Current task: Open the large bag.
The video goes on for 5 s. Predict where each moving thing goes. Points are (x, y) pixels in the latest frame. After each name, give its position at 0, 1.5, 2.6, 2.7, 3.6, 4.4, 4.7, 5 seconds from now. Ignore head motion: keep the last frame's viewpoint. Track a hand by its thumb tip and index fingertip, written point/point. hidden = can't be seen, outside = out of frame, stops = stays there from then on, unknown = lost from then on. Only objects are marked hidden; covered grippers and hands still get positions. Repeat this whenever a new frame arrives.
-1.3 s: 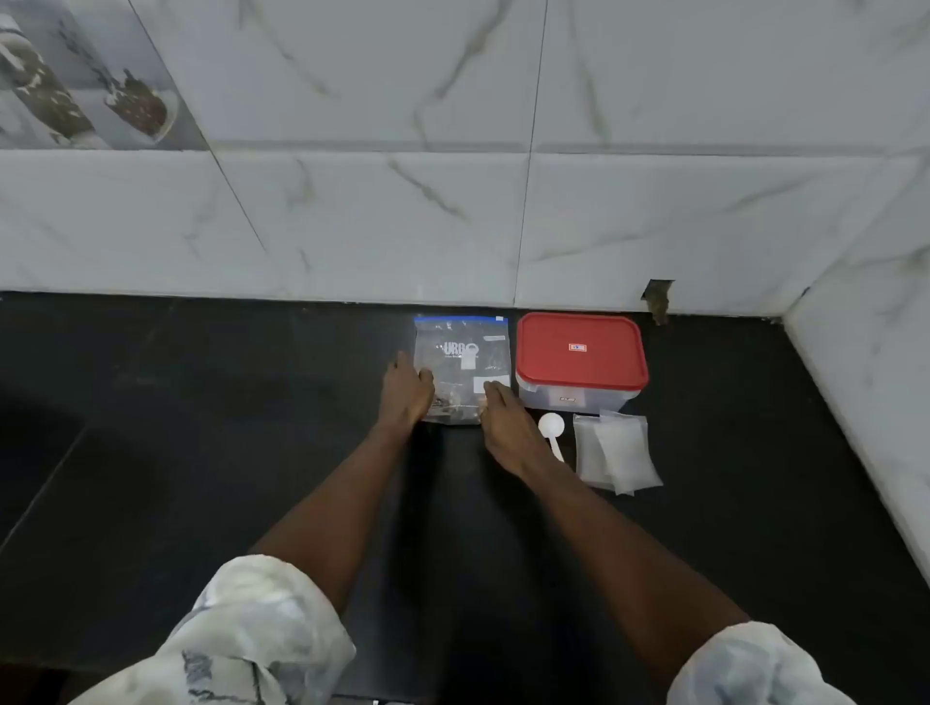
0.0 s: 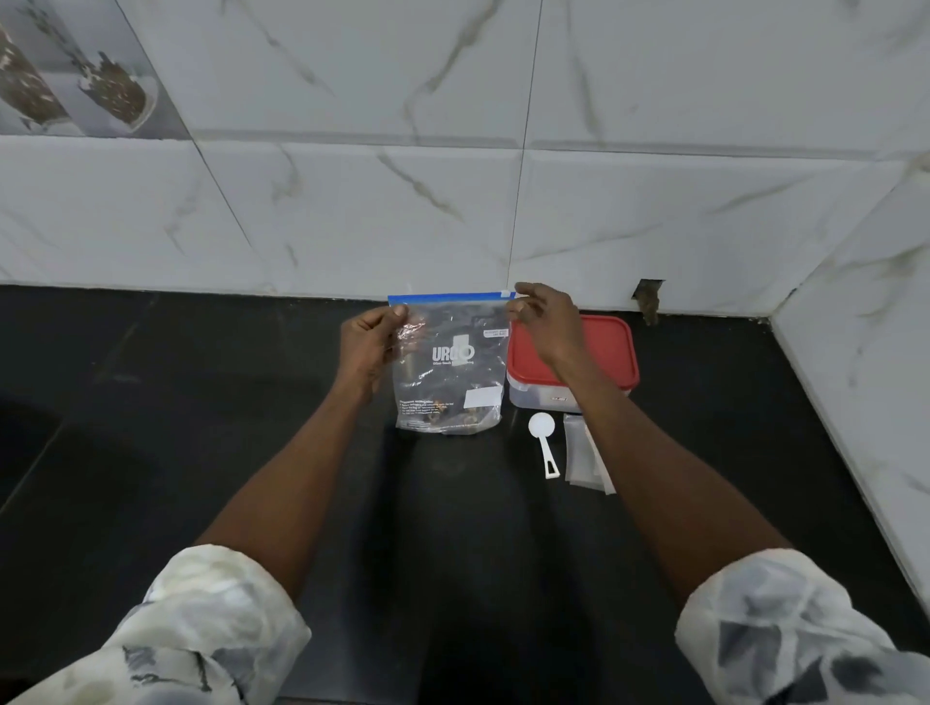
large clear zip bag with blue seal: (450, 363) (477, 390) (485, 407) (486, 406) (475, 424) (476, 425) (481, 417) (468, 411)
left hand: (405, 315)/(412, 320) (450, 318)/(449, 316) (472, 346)/(474, 356) (468, 362)/(468, 367) (451, 389)/(462, 392) (455, 395)/(461, 393) (470, 443)/(474, 391) (474, 436)/(467, 391)
right hand: (523, 309)/(523, 291) (547, 359)/(543, 351) (475, 358)/(483, 354) (493, 354)/(491, 356) (508, 399)/(489, 398) (502, 405)/(489, 397) (506, 406)/(513, 418) (500, 409)/(505, 414)

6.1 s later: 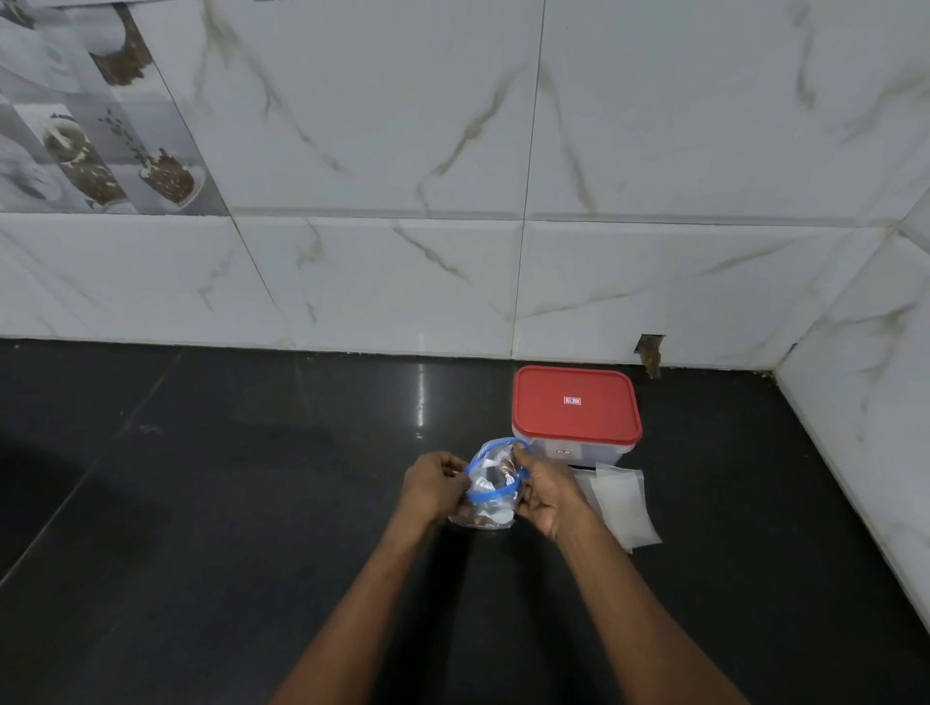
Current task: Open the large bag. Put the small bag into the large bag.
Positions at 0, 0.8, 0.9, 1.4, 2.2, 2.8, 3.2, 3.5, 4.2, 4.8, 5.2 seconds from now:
left hand: (457, 480)/(466, 477) (457, 476)/(471, 472) (459, 478)/(471, 474) (464, 468)/(468, 470) (446, 465)/(469, 470) (478, 480)/(468, 487) (454, 474)/(454, 494) (462, 482)/(456, 487) (467, 469)/(455, 439) (462, 497)/(473, 470) (463, 492)/(464, 465)
right hand: (509, 451)/(499, 456) (512, 481)/(501, 472) (509, 480)/(495, 474) (514, 475)/(505, 474) (508, 478)/(490, 479) (491, 497)/(492, 485) (519, 474)/(529, 470) (533, 466)/(530, 470) (503, 473)/(501, 448) (521, 483)/(519, 462) (509, 472)/(513, 455)

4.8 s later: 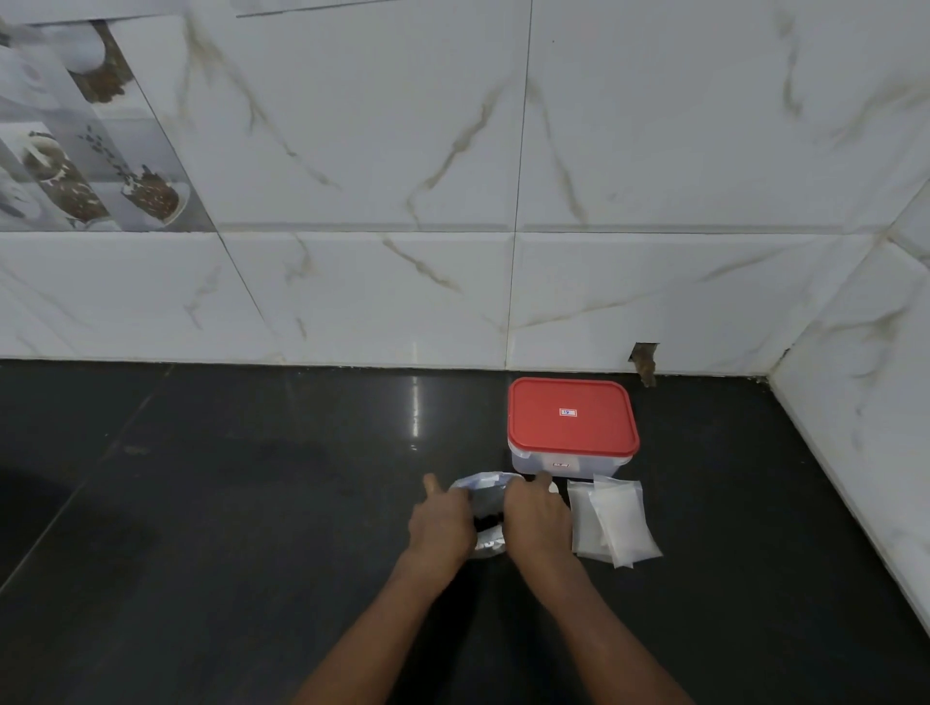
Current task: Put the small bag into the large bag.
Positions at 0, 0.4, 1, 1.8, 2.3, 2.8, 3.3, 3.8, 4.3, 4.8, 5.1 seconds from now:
large clear zip bag with blue seal: (488, 512) (481, 507) (470, 517) (474, 524) (476, 525) (473, 536) (480, 547) (476, 542) (481, 543) (477, 536) (476, 537)
left hand: (459, 514)/(469, 485) (460, 510)/(460, 482) (460, 526)/(457, 509) (450, 532)/(465, 524) (453, 526)/(473, 519) (454, 534)/(473, 534) (447, 536)/(467, 540) (443, 501)/(484, 516) (458, 526)/(467, 518) (455, 526)/(460, 514) (451, 532)/(454, 524)
right hand: (518, 498)/(516, 476) (506, 488)/(510, 471) (491, 513)/(501, 501) (494, 526)/(491, 516) (499, 528)/(488, 527) (502, 518)/(488, 518) (502, 524)/(483, 532) (496, 502)/(474, 523) (482, 516)/(471, 520) (513, 520)/(503, 498) (514, 521)/(500, 502)

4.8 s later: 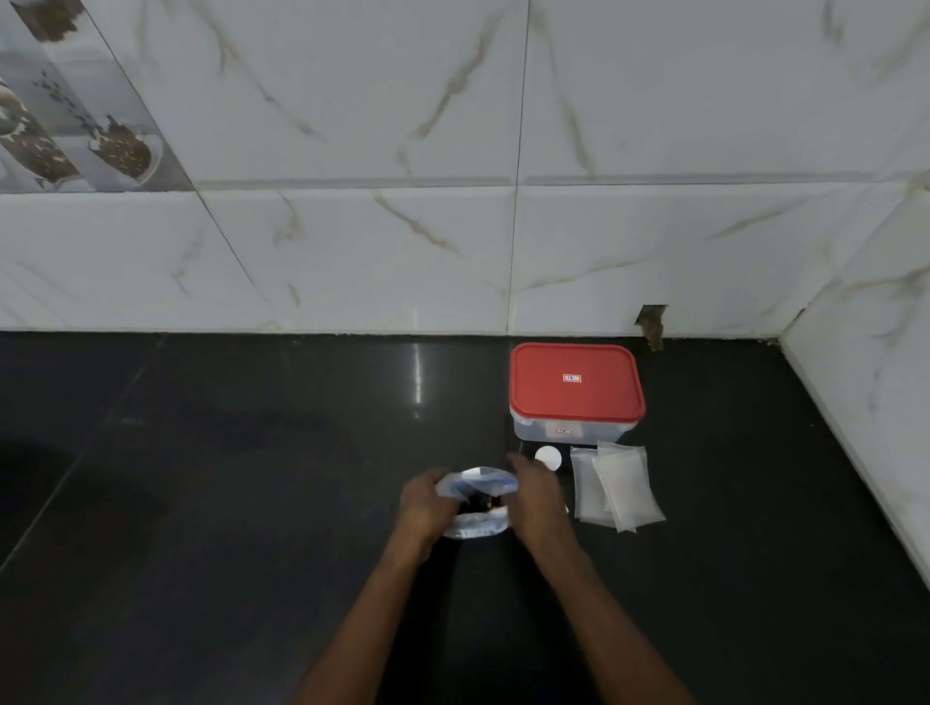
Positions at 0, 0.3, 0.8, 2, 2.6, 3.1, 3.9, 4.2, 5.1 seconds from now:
large clear zip bag with blue seal: (478, 503) (478, 503) (469, 503) (473, 497) (481, 496) (473, 493) (465, 478) (463, 477) (461, 472)
left hand: (456, 493)/(461, 481) (452, 498)/(455, 491) (453, 499)/(428, 465) (447, 505)/(462, 466) (470, 499)/(467, 460) (441, 494)/(459, 460) (433, 478)/(441, 457) (432, 480)/(444, 448) (470, 501)/(482, 476)
right hand: (515, 487)/(505, 465) (515, 488)/(502, 469) (493, 499)/(476, 484) (509, 490)/(494, 482) (495, 518)/(494, 474) (496, 496)/(487, 477) (500, 476)/(491, 467) (485, 490)/(483, 463) (615, 486)/(635, 466)

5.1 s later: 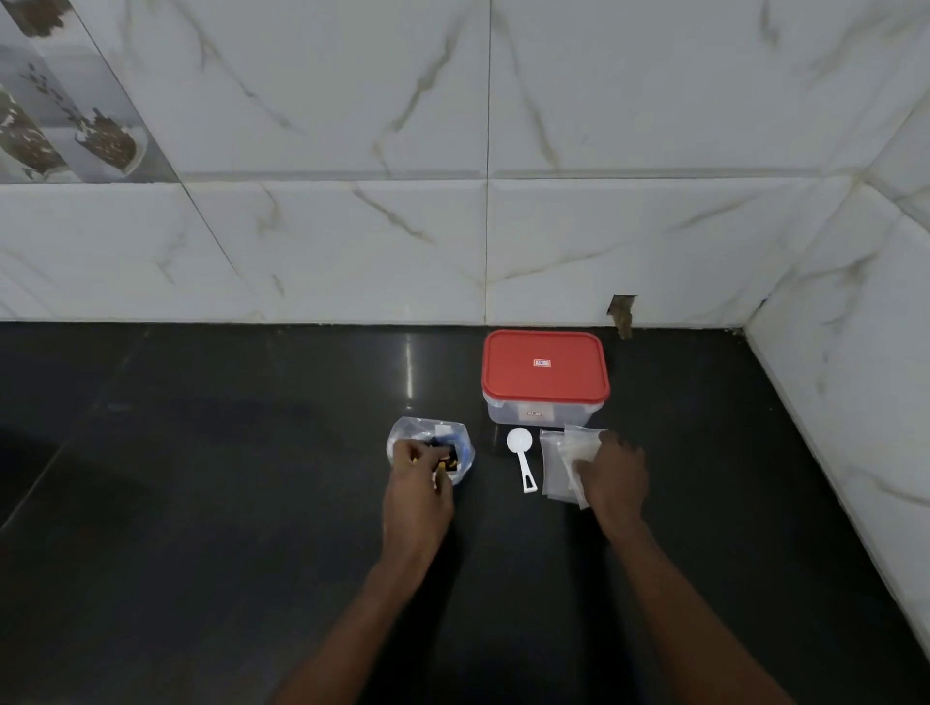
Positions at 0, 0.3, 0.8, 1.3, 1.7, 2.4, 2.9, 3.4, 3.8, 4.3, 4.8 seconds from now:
small clear zip bag: (589, 465) (586, 468) (580, 493) (579, 497) (575, 499) (510, 500) (507, 475) (507, 441) (453, 444) (377, 463) (377, 470)
white plastic measuring spoon: (523, 458) (523, 458) (523, 458) (523, 458) (523, 458) (523, 458) (523, 458) (523, 458) (523, 458) (516, 445) (448, 438)
left hand: (441, 476)/(453, 453) (514, 521)/(511, 503) (548, 540)/(551, 543) (515, 572)/(526, 575) (492, 598)/(499, 593) (495, 461)/(503, 470) (498, 452)/(510, 441) (518, 439)/(510, 418) (470, 456)/(458, 419) (402, 471)/(389, 442) (402, 472)/(396, 451)
right hand: (582, 465)/(601, 446) (597, 458)/(595, 444) (579, 466)/(586, 450) (589, 469)/(584, 471) (566, 493)/(569, 473) (517, 477)/(528, 477) (510, 449)/(512, 448) (528, 416)/(517, 418) (490, 408)/(489, 412) (520, 452)/(524, 450) (459, 445)/(458, 428)

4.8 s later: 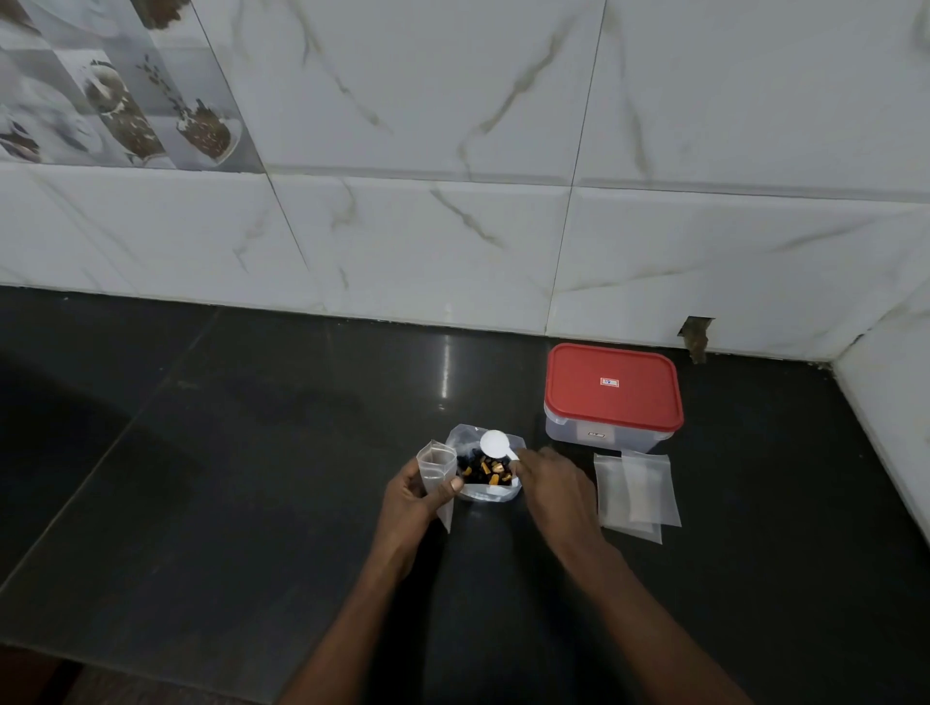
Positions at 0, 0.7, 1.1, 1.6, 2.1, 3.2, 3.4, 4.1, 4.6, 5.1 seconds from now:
small clear zip bag: (439, 480) (448, 478) (453, 475) (457, 473) (464, 471) (461, 474) (460, 473) (464, 471) (463, 473) (450, 489)
white plastic measuring spoon: (507, 452) (499, 452) (513, 453) (513, 451) (496, 444) (505, 453) (507, 457) (487, 443) (507, 439) (507, 458)
left hand: (460, 483)/(454, 460) (468, 480)/(463, 458) (473, 477)/(467, 456) (478, 477)/(471, 455) (490, 475)/(468, 446) (485, 478)/(470, 457) (483, 478)/(472, 456) (492, 477)/(468, 448) (490, 478)/(466, 450) (470, 483)/(465, 471)
right hand: (520, 461)/(518, 443) (516, 501)/(508, 484) (520, 454)/(515, 458) (521, 455)/(515, 460) (508, 451)/(504, 451) (511, 489)/(513, 484) (514, 462)/(511, 469) (495, 461)/(495, 456) (516, 458)/(515, 456) (513, 482)/(514, 478)

